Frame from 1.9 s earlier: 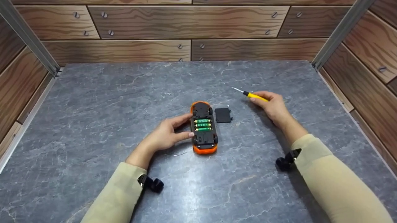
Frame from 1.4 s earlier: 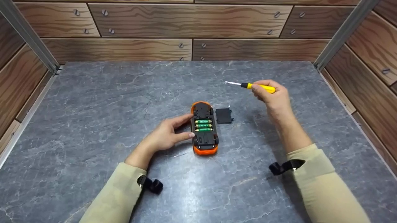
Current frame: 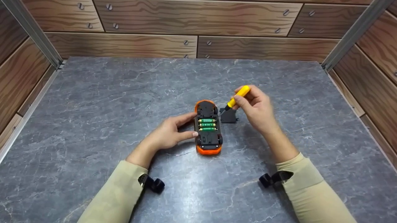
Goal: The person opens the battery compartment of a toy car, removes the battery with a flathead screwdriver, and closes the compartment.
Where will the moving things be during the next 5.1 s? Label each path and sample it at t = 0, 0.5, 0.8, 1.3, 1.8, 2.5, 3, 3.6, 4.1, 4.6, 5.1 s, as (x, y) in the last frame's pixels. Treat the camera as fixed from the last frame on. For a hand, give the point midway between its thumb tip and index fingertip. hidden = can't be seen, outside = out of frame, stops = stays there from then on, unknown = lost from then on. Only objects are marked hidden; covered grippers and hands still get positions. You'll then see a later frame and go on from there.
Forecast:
yellow flathead screwdriver: (234, 102) (230, 104) (229, 104) (229, 104) (228, 105) (226, 105) (229, 106) (233, 106) (234, 106) (236, 105) (228, 108)
right hand: (239, 99) (235, 103) (234, 102) (234, 102) (233, 102) (231, 105) (235, 104) (241, 103) (243, 103) (244, 103) (239, 106)

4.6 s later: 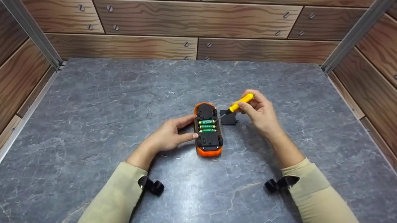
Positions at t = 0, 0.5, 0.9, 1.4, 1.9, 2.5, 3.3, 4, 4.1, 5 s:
right hand: (244, 105) (239, 108) (238, 107) (239, 105) (247, 97) (238, 104) (236, 107) (237, 109) (238, 110) (245, 111)

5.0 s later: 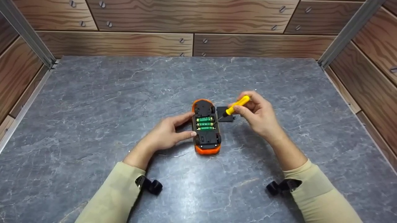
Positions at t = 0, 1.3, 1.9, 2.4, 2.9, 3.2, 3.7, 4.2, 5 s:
yellow flathead screwdriver: (233, 110) (234, 109) (235, 108) (235, 107) (235, 107) (235, 107) (235, 107) (237, 106) (239, 104)
right hand: (241, 107) (244, 106) (245, 106) (245, 105) (245, 104) (245, 104) (246, 104) (247, 102) (250, 100)

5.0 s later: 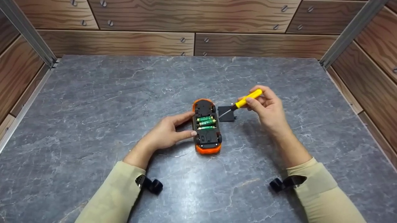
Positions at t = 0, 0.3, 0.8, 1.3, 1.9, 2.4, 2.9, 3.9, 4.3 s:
yellow flathead screwdriver: (241, 103) (242, 103) (237, 108) (234, 110) (230, 113) (227, 115) (230, 115) (233, 114) (234, 113)
right hand: (251, 100) (253, 99) (246, 104) (243, 106) (236, 110) (230, 114) (235, 114) (241, 111) (243, 110)

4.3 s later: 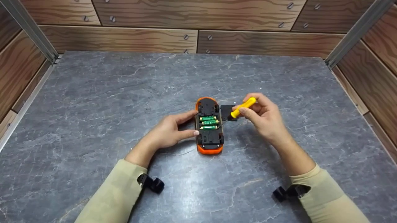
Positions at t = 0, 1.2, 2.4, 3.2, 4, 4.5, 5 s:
yellow flathead screwdriver: (238, 112) (235, 112) (245, 102) (257, 92) (251, 95) stops
right hand: (246, 109) (245, 110) (256, 102) (265, 90) (260, 98) stops

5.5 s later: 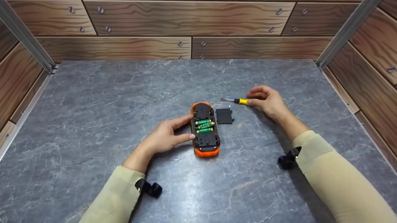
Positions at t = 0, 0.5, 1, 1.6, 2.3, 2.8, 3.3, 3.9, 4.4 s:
yellow flathead screwdriver: (242, 101) (252, 103) stops
left hand: (200, 128) (198, 124) (204, 141) unknown
right hand: (253, 100) (249, 98) (229, 113) (223, 122) (225, 124) (230, 129) (233, 134) (234, 141) (235, 143)

